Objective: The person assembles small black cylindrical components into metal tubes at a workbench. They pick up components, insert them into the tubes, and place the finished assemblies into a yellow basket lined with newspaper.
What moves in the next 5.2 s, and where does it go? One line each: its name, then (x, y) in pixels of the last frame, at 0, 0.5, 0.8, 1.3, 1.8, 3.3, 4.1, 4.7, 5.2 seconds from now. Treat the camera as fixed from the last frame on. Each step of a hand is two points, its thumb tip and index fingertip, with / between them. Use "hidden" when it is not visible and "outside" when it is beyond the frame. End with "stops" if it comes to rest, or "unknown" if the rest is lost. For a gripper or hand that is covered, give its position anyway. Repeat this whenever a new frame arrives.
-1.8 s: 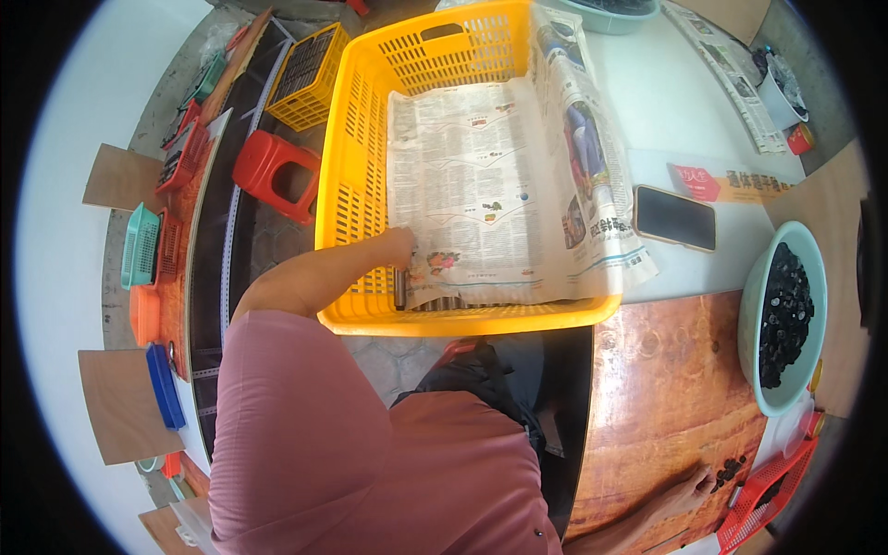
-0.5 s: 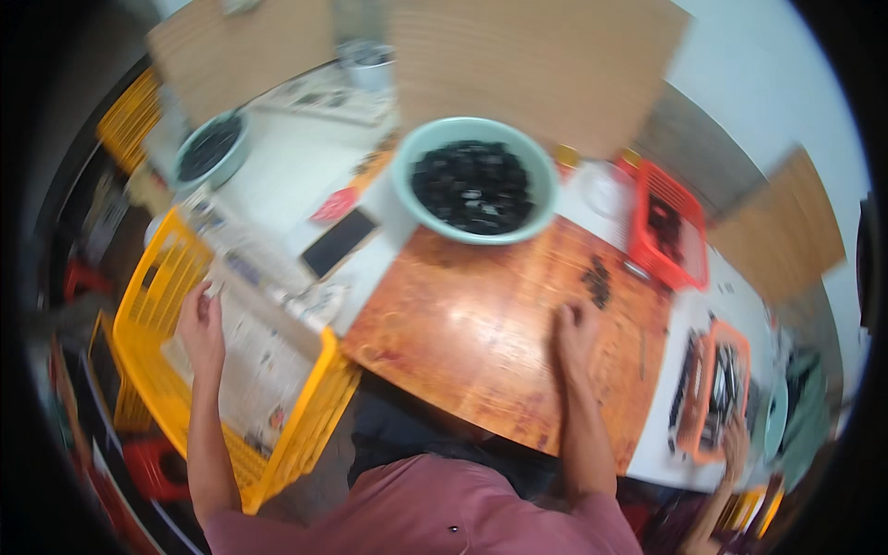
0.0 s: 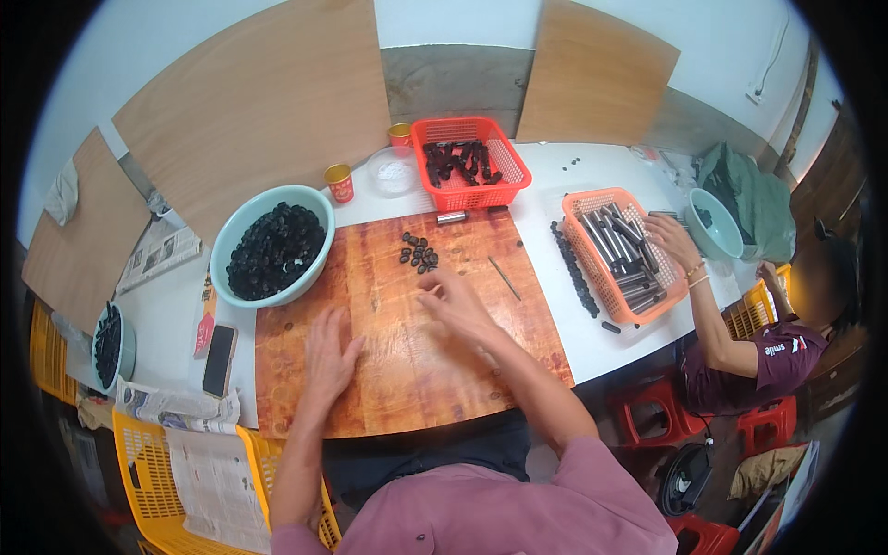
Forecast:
steel tube with side hole: hidden hidden hidden (575, 228) (415, 341) (401, 343) stops
left hand: (357, 341)/(340, 312) (376, 332)/(360, 308) (376, 330)/(360, 308) (381, 332)/(370, 308) (408, 338)/(412, 319) (394, 339)/(398, 320) stops
right hand: (422, 295)/(426, 288) (614, 256)/(619, 250) (602, 253)/(611, 253) (590, 257)/(601, 238) (437, 370)/(427, 353) (428, 276)/(429, 265) (431, 295)/(434, 287) (426, 302)/(431, 290) (425, 305)/(426, 293)

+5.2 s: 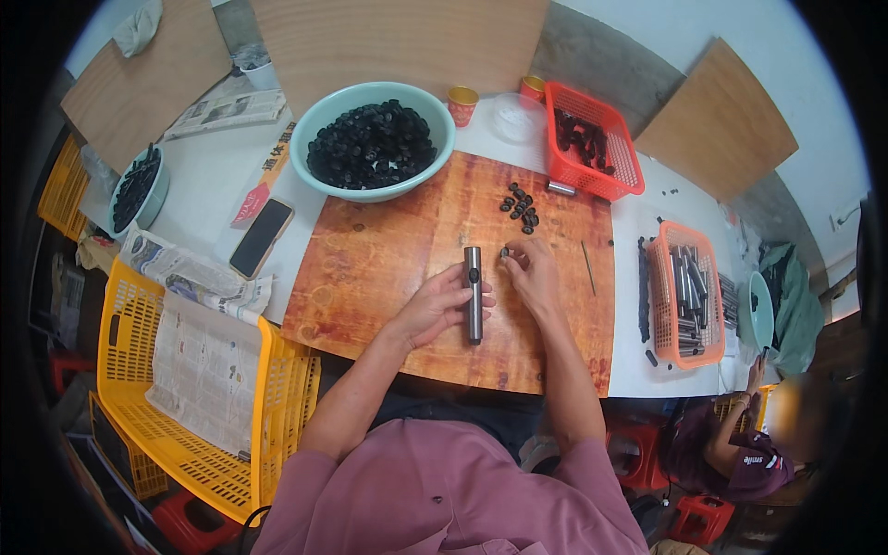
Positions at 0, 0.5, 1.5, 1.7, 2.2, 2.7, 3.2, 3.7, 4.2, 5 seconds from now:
steel tube with side hole: (473, 296) (475, 295) (464, 304) (463, 308) (469, 298) (455, 284) (453, 289) (452, 294) (450, 299) (455, 301)
small black oval button: (505, 254) (478, 276) hidden hidden hidden hidden hidden hidden hidden hidden
left hand: (471, 289)/(478, 266) (473, 289)/(483, 266) (468, 279)/(484, 283) (470, 281)/(483, 291) (475, 297)/(480, 302) (450, 298)/(454, 275) (453, 302)/(455, 280) (453, 305)/(456, 286) stops
right hand: (505, 260)/(510, 249) (485, 286)/(485, 270) (487, 284)/(489, 266) (485, 268)/(485, 259) (493, 276)/(490, 260) (480, 278)/(476, 267) (477, 290)/(473, 277) (457, 245)/(465, 241) (463, 249)/(472, 246) (475, 253)/(479, 250)

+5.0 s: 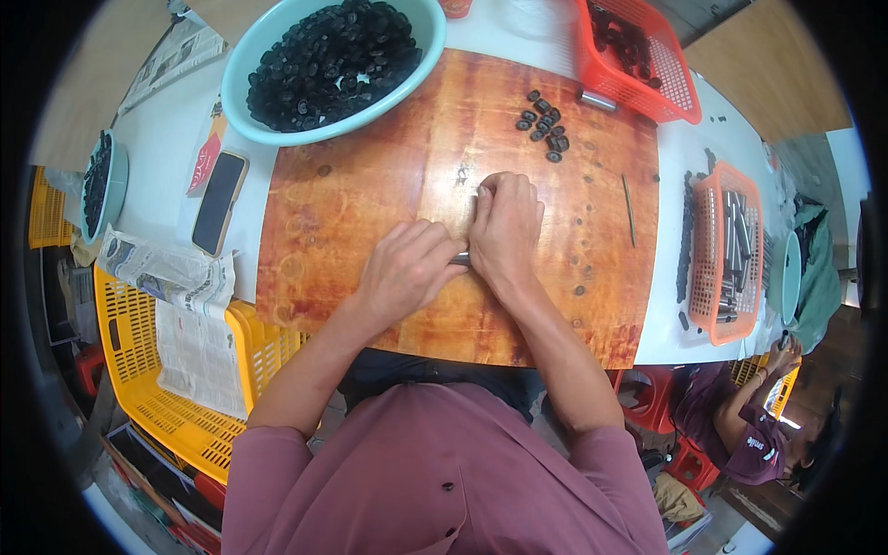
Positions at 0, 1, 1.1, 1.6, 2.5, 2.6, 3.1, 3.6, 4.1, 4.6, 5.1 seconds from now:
steel tube with side hole: (458, 258) (454, 261) (456, 264) (444, 220) (414, 249) (402, 273) (383, 254) (172, 353) (246, 400) (277, 409) (290, 411)
left hand: (459, 271)/(460, 249) (458, 272)/(454, 254) (459, 274)/(458, 254) (442, 222)/(446, 220) (417, 241)/(434, 253) (399, 239)/(428, 251) (384, 244)/(405, 256) (154, 339)/(163, 321) (226, 389)/(217, 380) (256, 398)/(247, 402) (271, 404)/(256, 402)
right hand: (483, 192)/(488, 187) (482, 195)/(482, 190) (483, 196)/(483, 191) (519, 170)/(511, 173) (504, 171)/(501, 176) (501, 171)/(498, 176) (500, 175)/(497, 176) (507, 169)/(507, 172) stops

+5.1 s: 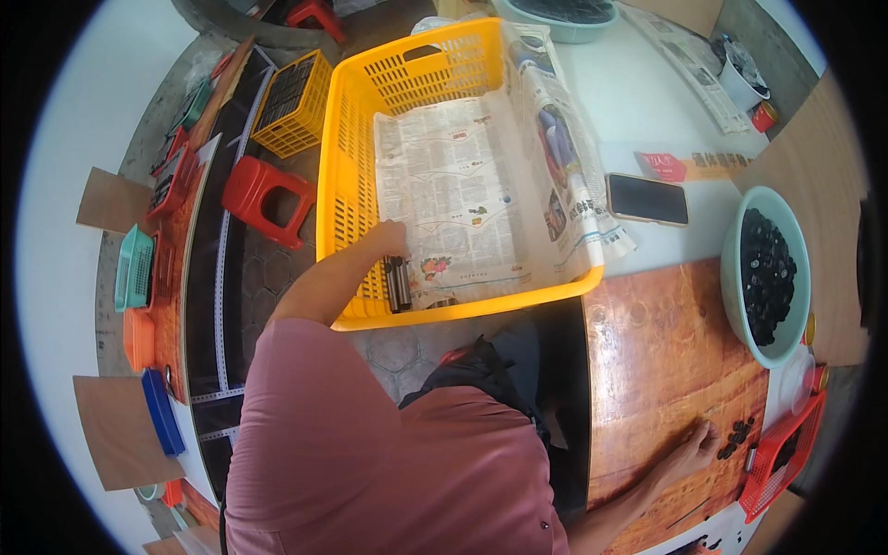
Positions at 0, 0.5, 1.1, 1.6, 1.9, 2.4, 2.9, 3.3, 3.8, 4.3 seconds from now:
steel tube with side hole: hidden hidden hidden hidden hidden hidden hidden outside (681, 480) (674, 446)
left hand: (405, 258)/(396, 238) (401, 251)/(395, 237) (393, 243)/(395, 236) (441, 133)/(441, 126) (607, 214)/(632, 210) (677, 412)/(688, 413) (679, 413)/(680, 414) (680, 415)/(682, 416) (682, 457)/(693, 449) (676, 442)/(684, 440)
right hand: (709, 423)/(704, 425) (708, 422)/(701, 424) (705, 421)/(699, 423) (696, 415)/(696, 414) (699, 448)/(703, 445) outside outside outside (665, 498)/(671, 476) (647, 453)/(659, 459)

